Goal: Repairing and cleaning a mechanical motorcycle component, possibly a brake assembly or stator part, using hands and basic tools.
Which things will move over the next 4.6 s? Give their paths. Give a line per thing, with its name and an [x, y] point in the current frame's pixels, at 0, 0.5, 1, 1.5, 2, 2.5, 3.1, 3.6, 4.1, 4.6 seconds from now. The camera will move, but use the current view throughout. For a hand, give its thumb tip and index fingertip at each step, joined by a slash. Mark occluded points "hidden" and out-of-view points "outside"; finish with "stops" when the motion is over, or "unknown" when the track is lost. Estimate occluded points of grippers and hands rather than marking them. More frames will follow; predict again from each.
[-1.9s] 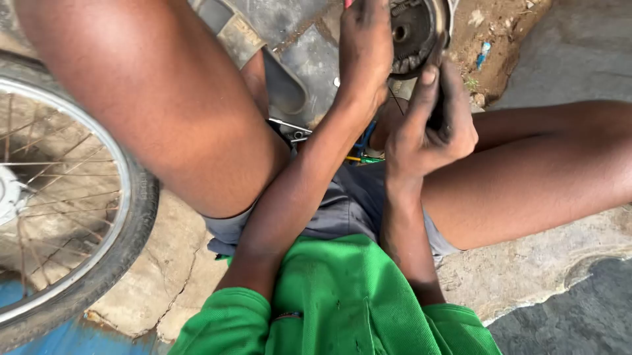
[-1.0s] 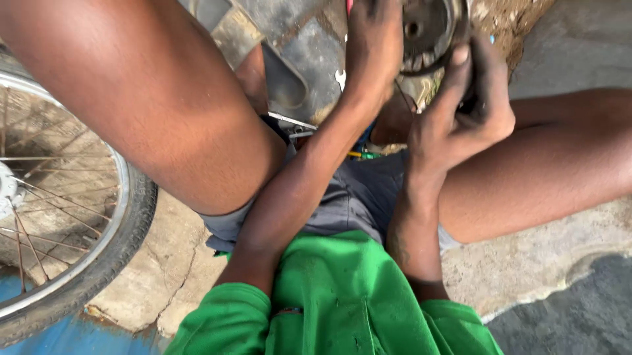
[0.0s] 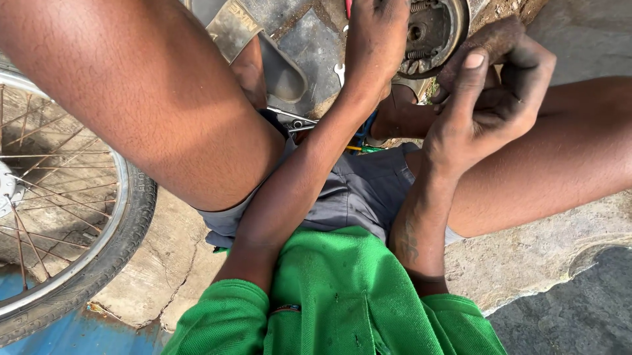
round metal drum brake assembly: [421, 32] [424, 24] [430, 47] [425, 43] [419, 42] [420, 47] [416, 38] [407, 44] [399, 47] [399, 39]
folded reddish-brown sandpaper: [481, 47] [474, 36] [463, 21] [449, 16] [449, 30] [442, 39] [452, 29] [449, 41] [444, 44] [441, 33]
left hand: outside/[398, 23] outside outside/[407, 3] outside outside outside outside/[396, 0] outside/[382, 11] [367, 4]/[373, 11] outside/[373, 7]
right hand: [484, 50]/[493, 48] [468, 46]/[482, 17] [472, 28]/[474, 6] [451, 23]/outside [448, 47]/[458, 27] [449, 63]/[449, 21] [454, 41]/[469, 21] [452, 52]/[459, 36] [447, 67]/[450, 40] [442, 66]/[445, 23]

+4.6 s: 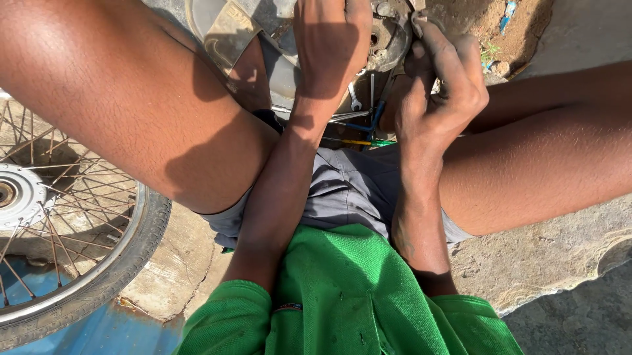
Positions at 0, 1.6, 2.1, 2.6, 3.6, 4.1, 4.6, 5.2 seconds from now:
round metal drum brake assembly: [381, 37] hidden [382, 52] [384, 51] [388, 33] [390, 35] [412, 45] [397, 43]
folded reddish-brown sandpaper: [418, 30] [416, 38] [412, 46] [421, 67] [434, 77] [431, 56] [461, 24] [440, 24]
right hand: [424, 63]/[419, 20] [424, 51]/[421, 25] [413, 66]/[420, 33] [421, 88]/[430, 57] [441, 73]/[462, 69] [440, 62]/[450, 42] [457, 35]/[470, 17] [447, 35]/[455, 16]

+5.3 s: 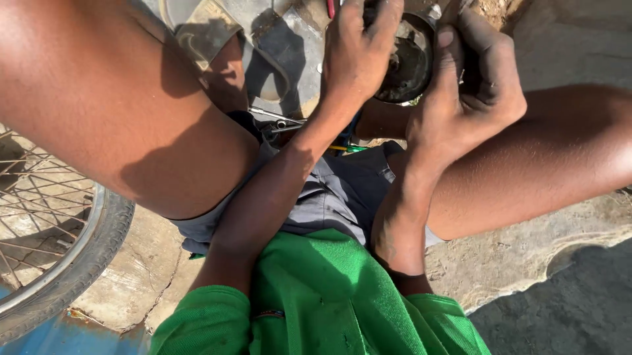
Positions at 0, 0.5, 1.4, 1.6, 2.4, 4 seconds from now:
round metal drum brake assembly: [401, 59] [389, 39] [393, 42] [400, 48] [387, 45] [378, 41]
folded reddish-brown sandpaper: [450, 17] [424, 62] [435, 60] [438, 45] [427, 24] [428, 34]
left hand: outside/[384, 11] outside/[376, 11] outside outside outside/[367, 2] [365, 0]/outside
right hand: [451, 36]/[461, 19] [423, 72]/[440, 63] [440, 71]/[442, 72] [447, 59]/[446, 57] [425, 31]/[442, 43] [419, 45]/[444, 81]

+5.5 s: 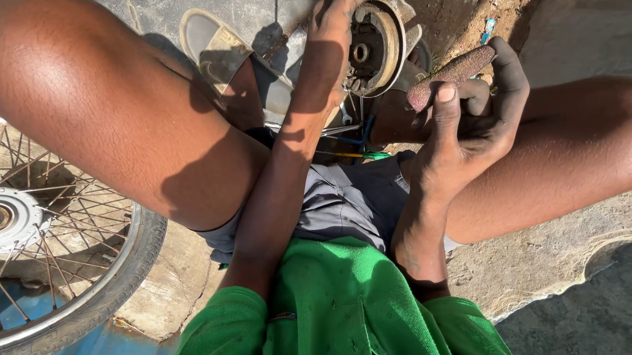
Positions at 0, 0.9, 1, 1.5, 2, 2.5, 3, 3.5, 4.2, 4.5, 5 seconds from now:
round metal drum brake assembly: [370, 49] [396, 50] [394, 47] [393, 45] [406, 45] [400, 28] [414, 34] [398, 35] [399, 30] [402, 36] [390, 35]
folded reddish-brown sandpaper: [450, 75] [449, 45] [452, 26] [428, 68] [452, 46] [430, 51] [448, 28] [481, 79] [421, 52] [437, 41] [456, 71]
left hand: outside [376, 8]/outside [374, 8]/[386, 9] [373, 7]/[380, 27] [383, 2]/[383, 24] outside/[378, 25] [386, 10]/[389, 34] outside/[378, 8] [368, 1]/[376, 21] outside/[379, 10] [364, 7]/outside
right hand: [448, 83]/[496, 57] [444, 56]/[455, 45] [448, 50]/[455, 37] [438, 68]/[442, 55] [458, 52]/[460, 66] [435, 55]/[436, 71] [448, 35]/[447, 57] [492, 82]/[497, 107] [427, 60]/[426, 70] [433, 45]/[432, 56] [456, 82]/[474, 72]

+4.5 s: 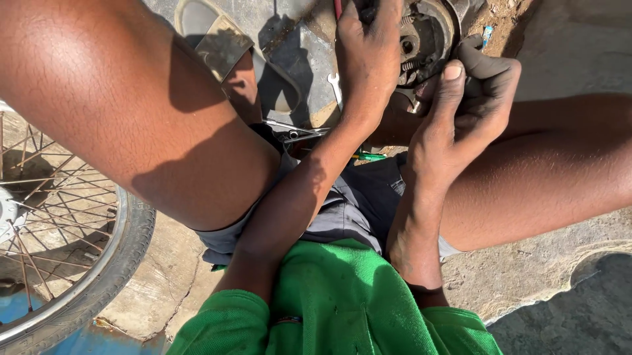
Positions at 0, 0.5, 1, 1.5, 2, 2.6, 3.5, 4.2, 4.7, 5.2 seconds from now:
round metal drum brake assembly: [416, 43] [400, 40] [396, 43] [397, 38] [399, 48] [400, 56] [427, 62] [406, 65] [409, 61] [403, 75]
folded reddish-brown sandpaper: [456, 55] [476, 89] [476, 95] [469, 74] [468, 85] [460, 96] [491, 109] [433, 110] [437, 99] [433, 113]
left hand: outside/[393, 15] [376, 10]/[374, 1] [373, 7]/[373, 10] [371, 1]/[375, 16] [378, 7]/outside [380, 17]/[390, 13] [436, 83]/[438, 20] [409, 3]/[392, 36] [406, 15]/[391, 27] [418, 11]/[393, 42]
right hand: [452, 59]/[449, 70] [477, 102]/[495, 91] [478, 117]/[484, 92] [486, 105]/[464, 102] [503, 104]/[474, 91] [451, 80]/[450, 68] [485, 100]/[495, 90] [429, 114]/[437, 85] [427, 108]/[439, 71] [430, 107]/[433, 77]

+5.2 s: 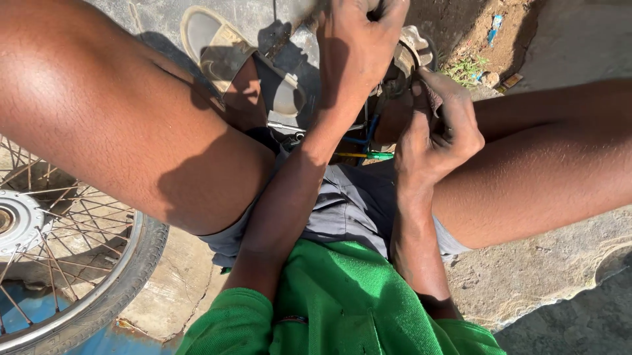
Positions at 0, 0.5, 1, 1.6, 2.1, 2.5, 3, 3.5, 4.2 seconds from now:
round metal drum brake assembly: [399, 61] [401, 54] [403, 47] [405, 51] [395, 71] [403, 48] [397, 56] [396, 63] [396, 74]
folded reddish-brown sandpaper: [432, 99] [437, 68] [434, 89] [437, 69] [429, 87] [440, 64] [433, 79] [429, 78] [426, 83]
left hand: outside/[387, 28] [415, 6]/[395, 30] outside/[389, 7] outside/[386, 16] outside/[380, 19] [412, 1]/[387, 27] outside/[379, 10] outside/[386, 17] outside/[379, 37]
right hand: [428, 92]/[429, 61] [427, 72]/[430, 46] [433, 97]/[434, 61] [426, 71]/[431, 51] [416, 83]/[418, 52] [422, 73]/[429, 41] [422, 75]/[425, 56] [419, 62]/[422, 49] [419, 83]/[429, 54]

